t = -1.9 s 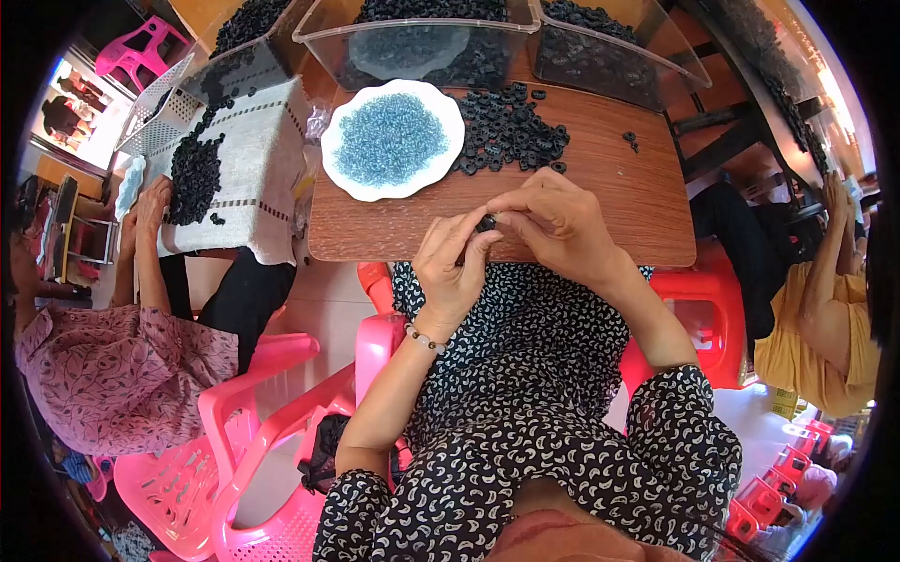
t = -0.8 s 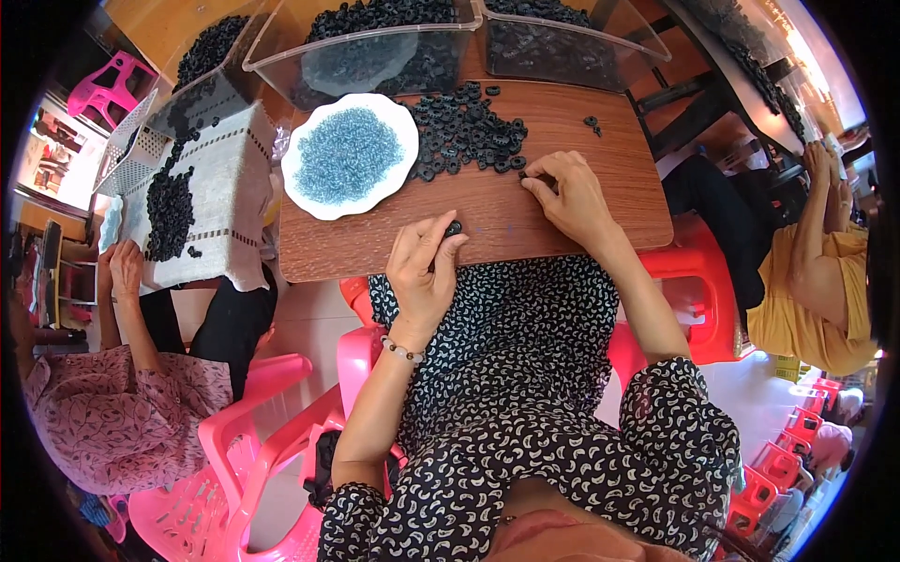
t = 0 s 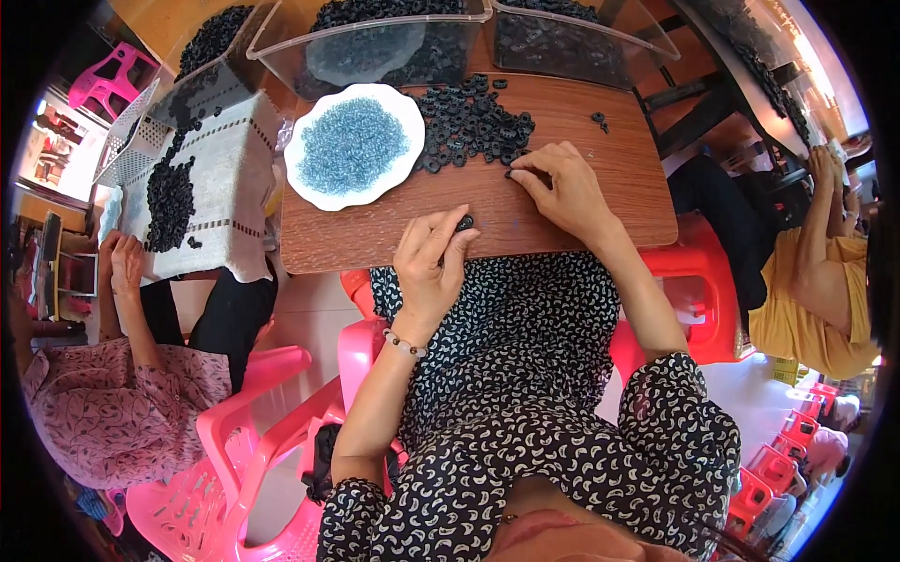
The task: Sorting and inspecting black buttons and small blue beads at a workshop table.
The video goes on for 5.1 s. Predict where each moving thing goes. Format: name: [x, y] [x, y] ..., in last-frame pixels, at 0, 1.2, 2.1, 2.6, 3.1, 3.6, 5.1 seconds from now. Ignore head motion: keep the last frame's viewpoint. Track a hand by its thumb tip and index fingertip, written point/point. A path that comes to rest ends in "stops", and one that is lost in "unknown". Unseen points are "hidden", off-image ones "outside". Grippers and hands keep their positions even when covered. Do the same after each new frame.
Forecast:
black ring-shaped button: [464, 222] [470, 229] [471, 232] [476, 224] [490, 234] [486, 236] hidden
small black plastic cap: [509, 173] [476, 224] hidden hidden hidden hidden hidden
left hand: [471, 231]/[464, 207] [473, 236]/[472, 211] [465, 239]/[473, 220] [476, 233]/[476, 211] [488, 241]/[493, 216] [484, 243]/[489, 219] [466, 225]/[462, 222]
right hand: [521, 178]/[520, 168] [488, 226]/[487, 214] [483, 229]/[487, 224] [492, 213]/[477, 208] [508, 217]/[468, 239] [504, 219]/[467, 238] [586, 6]/outside

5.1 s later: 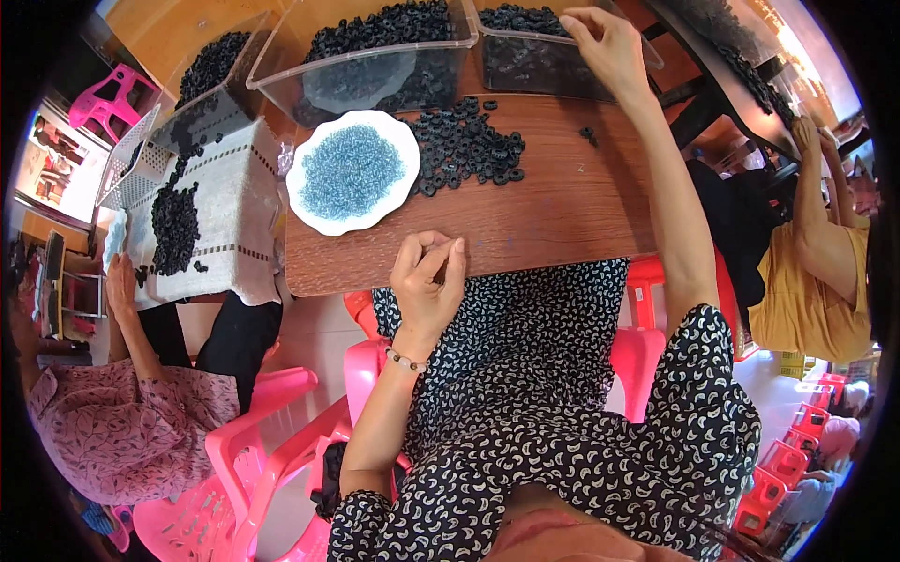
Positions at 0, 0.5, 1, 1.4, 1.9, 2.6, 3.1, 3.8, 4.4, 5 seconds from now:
black ring-shaped button: hidden hidden hidden hidden [499, 164] [434, 230] [432, 231] [422, 230] [456, 238] [455, 239]
left hand: [461, 244]/[458, 242] [462, 246]/[458, 246] [463, 246]/[459, 246] [465, 246]/[461, 246] [466, 246]/[459, 234] [446, 238]/[437, 216] [443, 237]/[427, 216] [433, 234]/[419, 216] [467, 249]/[451, 224] [461, 248]/[450, 226]
right hand: [566, 22]/[569, 14] [522, 140]/[514, 126] [516, 147]/[518, 142] [515, 150]/[518, 146] [504, 161]/[500, 155] [451, 210]/[447, 201] [415, 164]/[412, 160] [410, 172]/[416, 169] [463, 222]/[462, 223] [474, 235]/[465, 221]

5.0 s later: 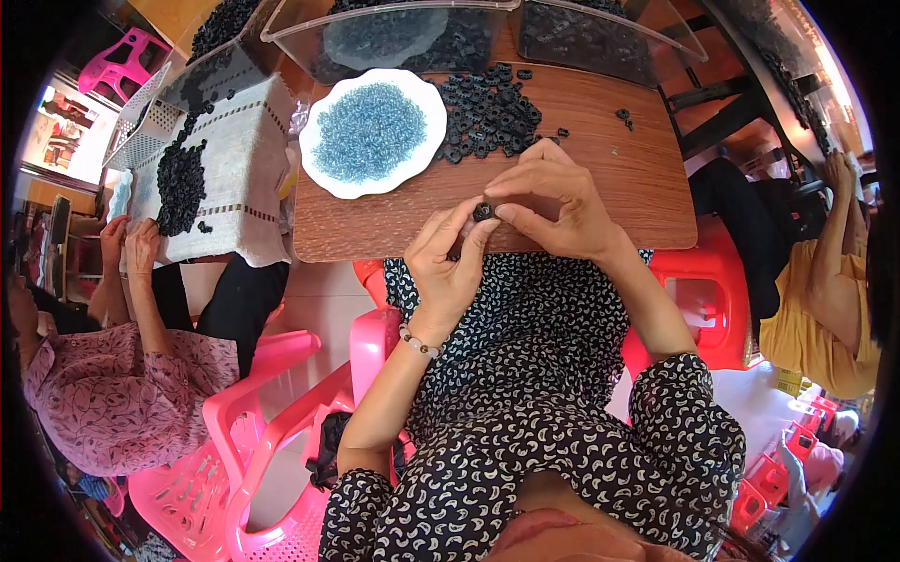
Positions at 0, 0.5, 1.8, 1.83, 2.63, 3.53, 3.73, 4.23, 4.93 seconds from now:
black ring-shaped button: [482, 212] [483, 216] [506, 223] [505, 223] [507, 228] [528, 235] [529, 239] [521, 224] hidden
small black plastic cap: [562, 132] [562, 132] [514, 217] [514, 218] hidden hidden hidden hidden hidden
left hand: [488, 222]/[478, 198] [493, 226]/[483, 197] [505, 233]/[505, 204] [505, 233]/[505, 205] [497, 236]/[508, 213] [519, 240]/[529, 213] [520, 242]/[531, 218] [523, 238]/[519, 212] [503, 227]/[501, 216]
right hand: [505, 210]/[496, 195] [580, 158]/[581, 150] [526, 218]/[515, 207] [525, 219]/[514, 208] [518, 225]/[520, 224] [546, 222]/[504, 232] [541, 229]/[504, 236] [537, 207]/[521, 218] outside

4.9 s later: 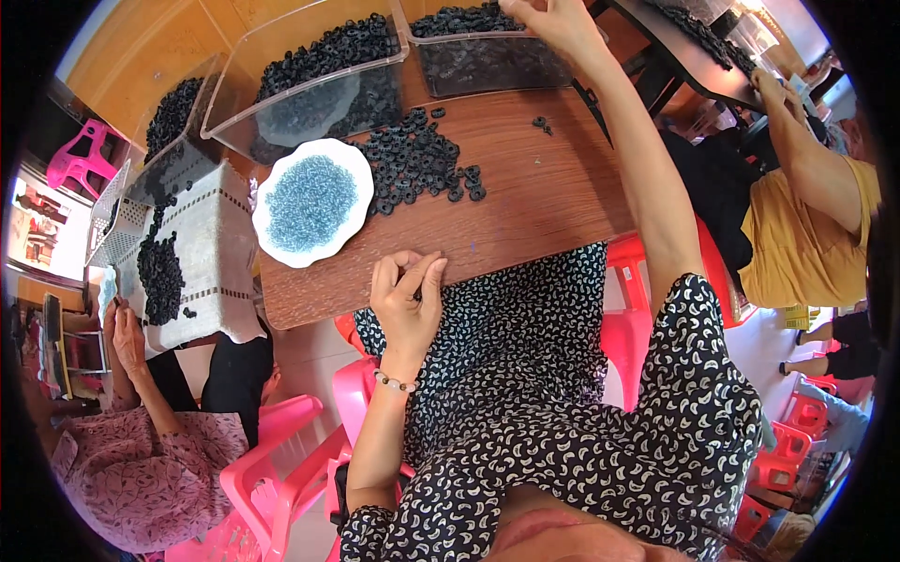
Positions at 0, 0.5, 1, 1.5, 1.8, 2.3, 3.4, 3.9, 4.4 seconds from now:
black ring-shaped button: hidden hidden hidden [460, 197] [447, 233] [421, 251] [402, 252] stops
left hand: [440, 263]/[436, 254] [443, 261]/[438, 258] [442, 262]/[437, 259] [439, 260]/[432, 244] [447, 263]/[431, 233] [434, 257]/[421, 233] [416, 253]/[400, 234] unknown
right hand: [508, 1]/outside [492, 144]/[491, 139] [486, 170]/[478, 157] [471, 204]/[459, 192] [458, 240]/[443, 225] [437, 254]/[430, 241] [364, 216]/[359, 211] [364, 220]/[364, 210] [369, 224]/[363, 214]

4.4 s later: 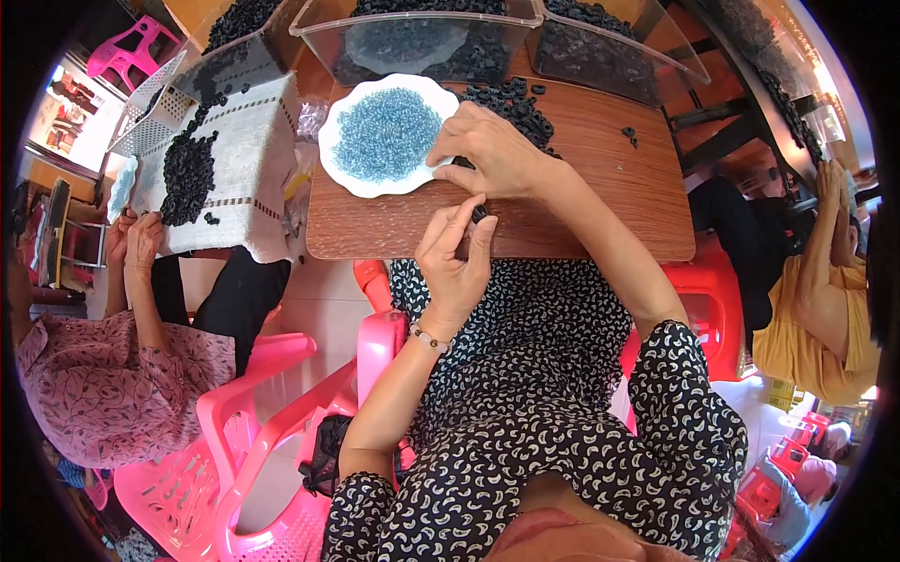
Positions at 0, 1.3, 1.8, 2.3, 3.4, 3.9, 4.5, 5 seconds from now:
black ring-shaped button: [480, 214] [490, 220] [501, 228] [498, 226] [500, 226] [500, 225] [505, 229] [508, 233]
small black plastic cap: hidden hidden hidden hidden [554, 138] [517, 215] [511, 224] hidden
left hand: [493, 217]/[482, 195] [501, 228]/[491, 202] [503, 235]/[505, 212] [504, 234]/[499, 210] [507, 234]/[502, 209] [506, 234]/[503, 208] [504, 236]/[506, 210] [503, 241]/[508, 219]
right hand: [445, 176]/[441, 164] [509, 215]/[504, 205] [514, 224]/[513, 215] [569, 149]/[571, 149] [561, 147]/[558, 137] [527, 214]/[516, 211] [523, 225]/[522, 221] [521, 229]/[525, 230]

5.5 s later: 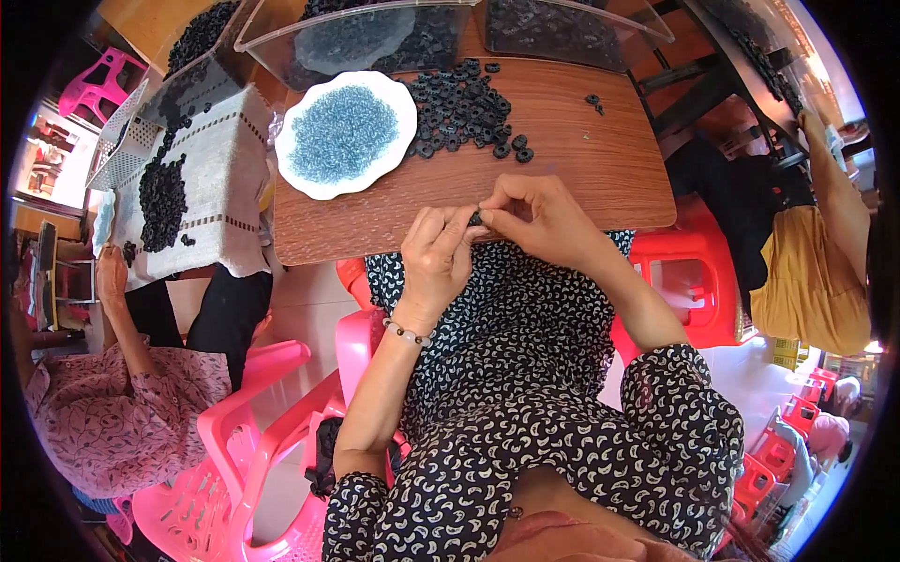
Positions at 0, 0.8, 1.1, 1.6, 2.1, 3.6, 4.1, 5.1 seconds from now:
black ring-shaped button: [475, 219] [500, 224] [503, 227] [493, 220] [488, 217] hidden hidden hidden
left hand: [476, 224]/[475, 206] [497, 234]/[499, 205] [502, 237]/[503, 208] [495, 234]/[490, 207] [492, 232]/[483, 207] [475, 217]/[470, 215] [476, 216]/[472, 213] [473, 214]/[472, 206]
right hand: [488, 216]/[494, 213] [517, 208]/[476, 219] [522, 214]/[480, 228] [515, 197]/[482, 231] [504, 205]/[493, 228] [532, 145]/[521, 131] [529, 142]/[530, 140] [522, 136]/[516, 129]

